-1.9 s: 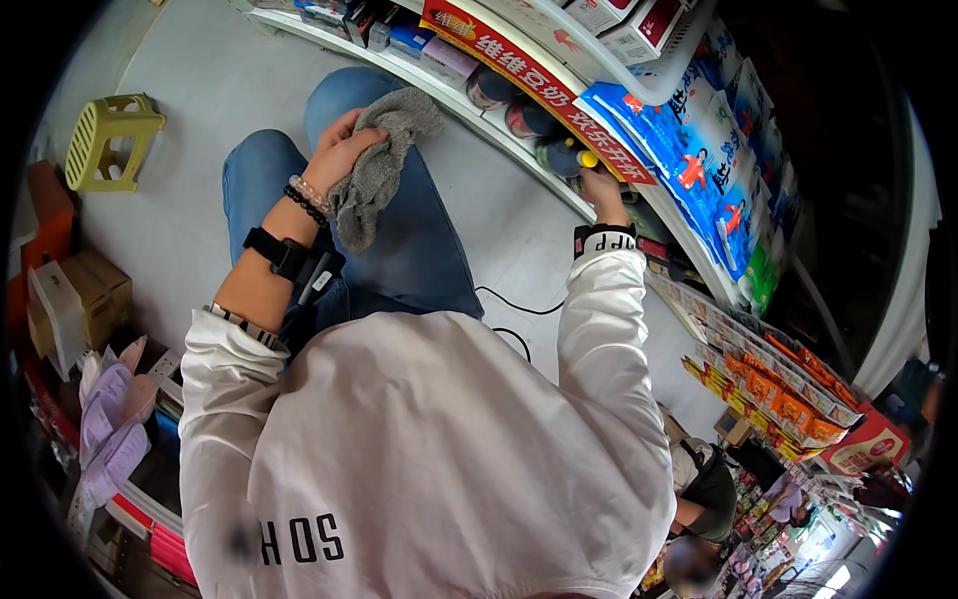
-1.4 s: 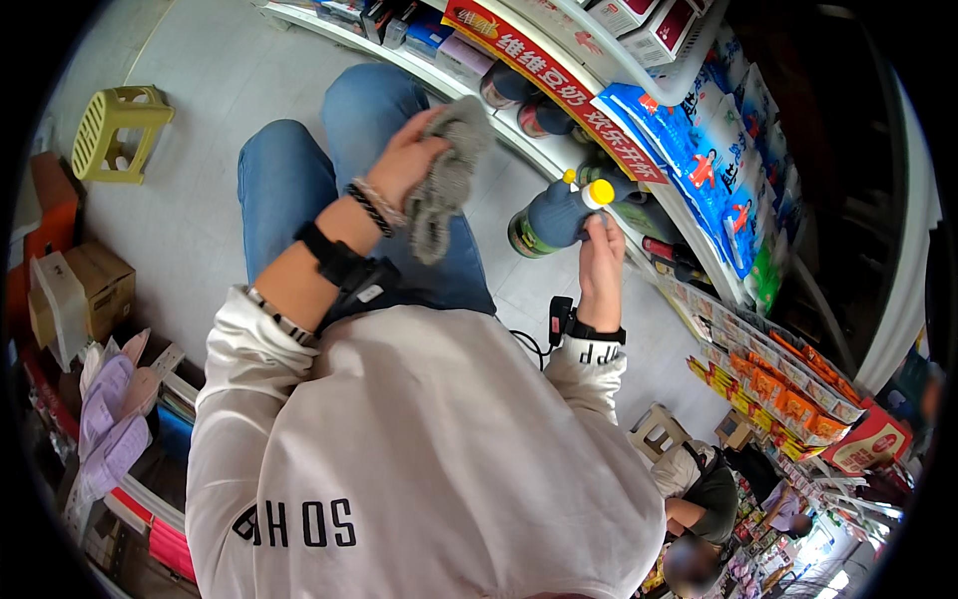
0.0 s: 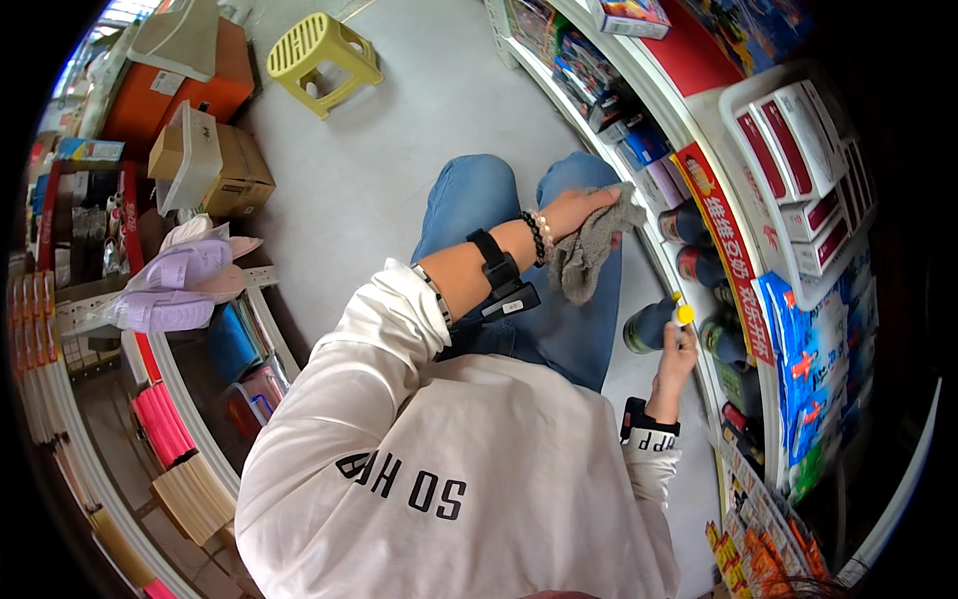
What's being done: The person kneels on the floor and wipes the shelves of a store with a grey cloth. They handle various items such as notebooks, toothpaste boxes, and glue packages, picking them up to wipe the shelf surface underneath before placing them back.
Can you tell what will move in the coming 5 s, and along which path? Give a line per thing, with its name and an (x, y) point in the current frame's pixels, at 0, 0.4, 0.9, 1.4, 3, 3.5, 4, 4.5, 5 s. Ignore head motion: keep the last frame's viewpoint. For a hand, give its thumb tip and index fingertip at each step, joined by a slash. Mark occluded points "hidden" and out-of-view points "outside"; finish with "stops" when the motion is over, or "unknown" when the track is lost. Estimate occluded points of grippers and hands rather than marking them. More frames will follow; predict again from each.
grey cloth: (593, 246) (590, 241) (595, 231) (598, 235) (683, 280) (619, 279) (587, 227) (592, 232) (593, 235)
dark sauce bottle with green label and yellow cap: (654, 325) (638, 306) (625, 316) stops
dark sauce bottle with green label and yellow cap: (721, 338) (721, 338) (721, 338) (721, 338) (681, 325) (664, 369) (702, 356) (725, 333) (727, 326)
left hand: (618, 191)/(626, 216) (616, 184)/(625, 212) (617, 182)/(624, 215) (619, 187)/(628, 215) (642, 296)/(670, 261) (669, 320)/(678, 273) (591, 201)/(603, 203) (597, 213)/(611, 212) (595, 230)/(613, 217)
right hand: (669, 327)/(669, 330) (635, 317)/(634, 315) (608, 336)/(608, 337) (737, 361)/(742, 357) (676, 328)/(673, 307) (682, 366)/(681, 360) (697, 366)/(703, 369) (729, 354)/(728, 354) (735, 363)/(740, 359)

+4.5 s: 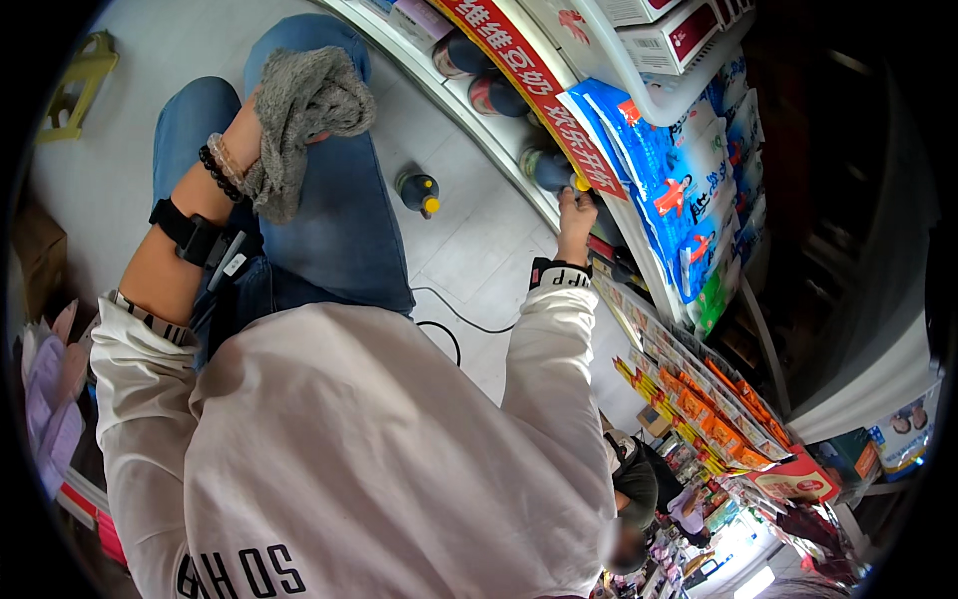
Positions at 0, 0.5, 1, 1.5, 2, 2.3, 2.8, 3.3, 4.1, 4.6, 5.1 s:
grey cloth: (304, 117) (303, 121) (299, 119) (302, 120) (303, 120) (302, 119) (302, 116) (304, 116) (467, 174) (409, 217) (330, 119)
dark sauce bottle with green label and yellow cap: (419, 190) (419, 190) (416, 188) (453, 193) (521, 141) (520, 135) (504, 137) stops
dark sauce bottle with red label and gold cap: (497, 96) (497, 96) (497, 96) (497, 96) (497, 96) (497, 96) (497, 96) (496, 103) (489, 265) (517, 259) (475, 172)
left hand: (300, 92)/(325, 80) (302, 115)/(325, 85) (313, 133)/(328, 95) (296, 109)/(325, 80) (304, 125)/(328, 83) (293, 103)/(329, 83) (298, 88)/(326, 72) (300, 78)/(326, 71) (450, 164)/(471, 146) (427, 127)/(461, 165) (324, 56)/(346, 62)
right hand: (567, 187)/(566, 187) (579, 195)/(584, 189) (415, 205)/(437, 194) (481, 193)/(484, 189) (550, 142)/(564, 138) (562, 126)/(576, 122) (529, 112)/(558, 108) (521, 107)/(541, 96) (609, 321)/(607, 223) (658, 401)/(693, 263) (509, 173)/(508, 171)

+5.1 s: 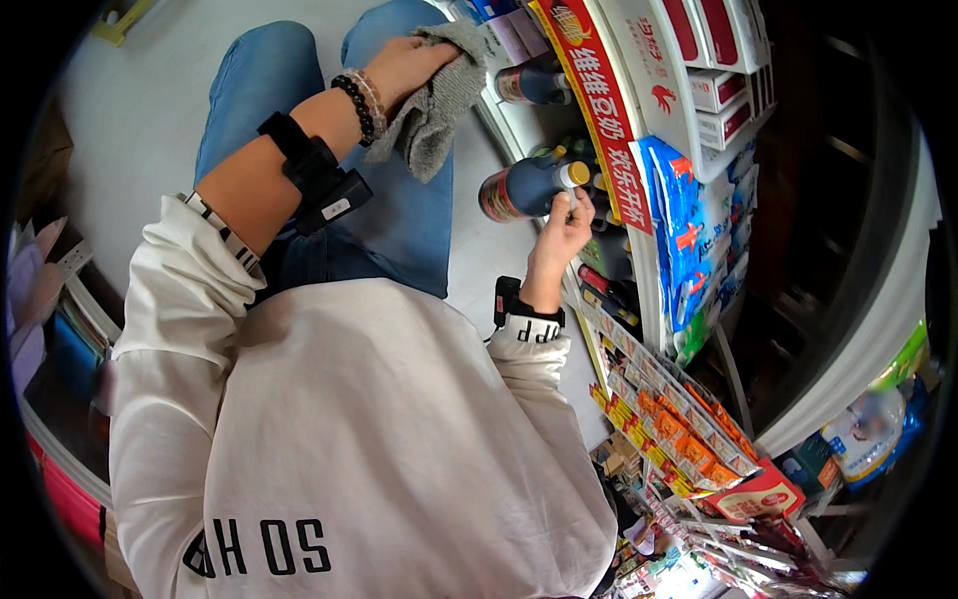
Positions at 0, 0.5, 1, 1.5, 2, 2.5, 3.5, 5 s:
grey cloth: (439, 102) (444, 101) (451, 105) (443, 98) (435, 95) (505, 132) (419, 85) (426, 90)
dark sauce bottle with red label and gold cap: (527, 187) (539, 137) (543, 131) stops
dark sauce bottle with red label and gold cap: (528, 84) (528, 84) (528, 84) (528, 84) (524, 88) (546, 157) (511, 134) (525, 93)
left hand: (459, 45)/(467, 59) (463, 53)/(469, 64) (467, 55)/(475, 65) (459, 52)/(469, 61) (454, 46)/(464, 56) (511, 129)/(522, 116) (421, 33)/(436, 40) (430, 39)/(445, 45)
right hand: (561, 195)/(558, 193) (566, 147)/(563, 147) (564, 146)/(577, 142) (554, 100)/(566, 101) (541, 96)/(544, 94) (583, 177)/(574, 171) (545, 135)/(536, 137) (555, 87)/(589, 85)

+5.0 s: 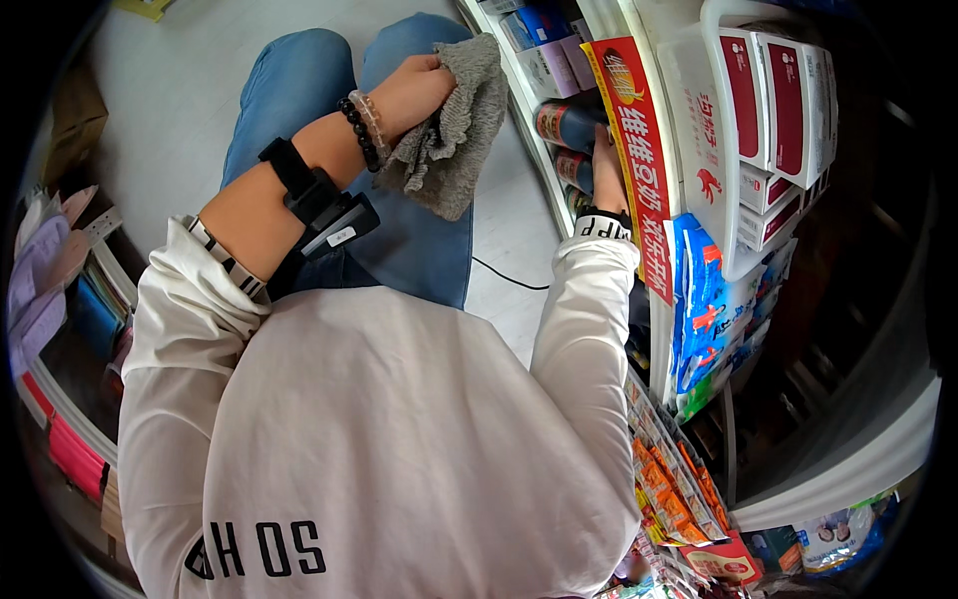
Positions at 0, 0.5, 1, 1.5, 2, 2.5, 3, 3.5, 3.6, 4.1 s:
left hand: (463, 75)/(480, 79) (468, 71)/(481, 79) (475, 71)/(485, 79) (475, 71)/(486, 77) (465, 69)/(480, 73) (459, 67)/(473, 75) (469, 69)/(483, 77) (485, 72)/(495, 89) (485, 72)/(494, 87) (492, 64)/(508, 83)
right hand: (600, 125)/(637, 125) (612, 138)/(646, 137) (614, 177)/(638, 181) (642, 205)/(645, 186) (620, 227)/(636, 229) (633, 233)/(650, 234) (631, 249)/(649, 250) (621, 256)/(632, 256) (608, 268)/(626, 268) (553, 230)/(570, 215)

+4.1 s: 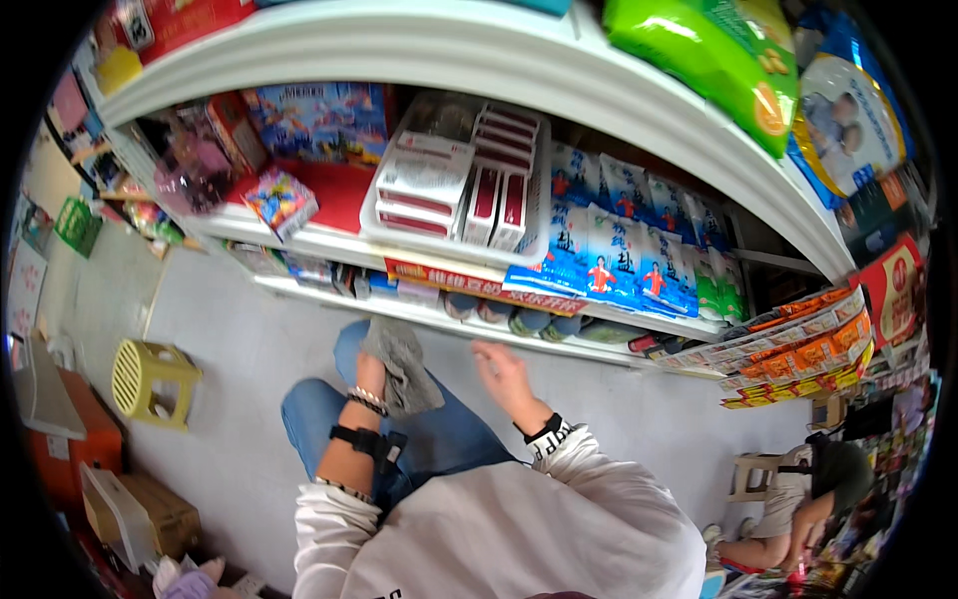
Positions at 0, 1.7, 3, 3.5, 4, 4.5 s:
grey cloth: (401, 368) (260, 22) (769, 199) (414, 339) (279, 462) (283, 503)
left hand: (376, 329)/(395, 327) (305, 398)/(303, 397) (348, 36)/(324, 22) (355, 332)/(355, 298) (266, 452)/(279, 438) (269, 498)/(269, 483)
right hand: (479, 360)/(476, 345) (269, 50)/(277, 35) (802, 192)/(804, 193) (422, 327)/(426, 294) (284, 477)/(252, 454) (299, 517)/(249, 502)

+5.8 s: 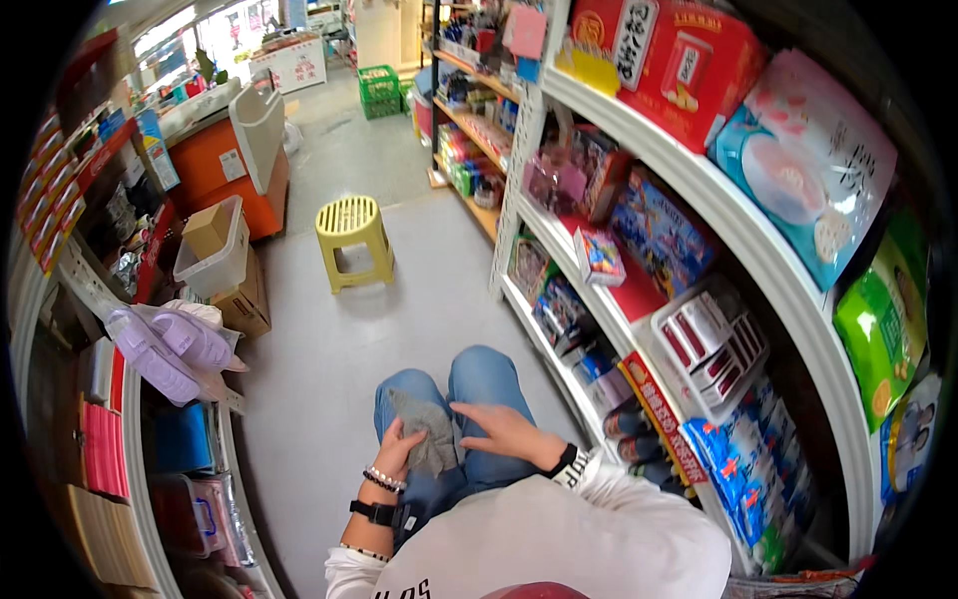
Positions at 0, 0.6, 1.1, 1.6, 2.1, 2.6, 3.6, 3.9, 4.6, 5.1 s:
grey cloth: (427, 431) (315, 441) (306, 476) (260, 464) (267, 468) (250, 449) (273, 428) (250, 428) (82, 387) (95, 383)
teal plastic stool: hidden (447, 482) (426, 501) (375, 476) (373, 461) hidden hidden hidden hidden hidden
left hand: (422, 432)/(420, 413) (305, 435)/(294, 433) (297, 474)/(296, 470) (248, 456)/(249, 460) (245, 461)/(248, 462) (259, 448)/(256, 441) unknown
right hand: (467, 440)/(456, 408) (418, 426)/(408, 409) (450, 502)/(444, 496) (403, 478)/(409, 475) (345, 431)/(330, 425) (266, 457)/(235, 438) (284, 433)/(261, 408) (256, 429)/(235, 400) (95, 388)/(75, 365) (95, 384)/(78, 359)

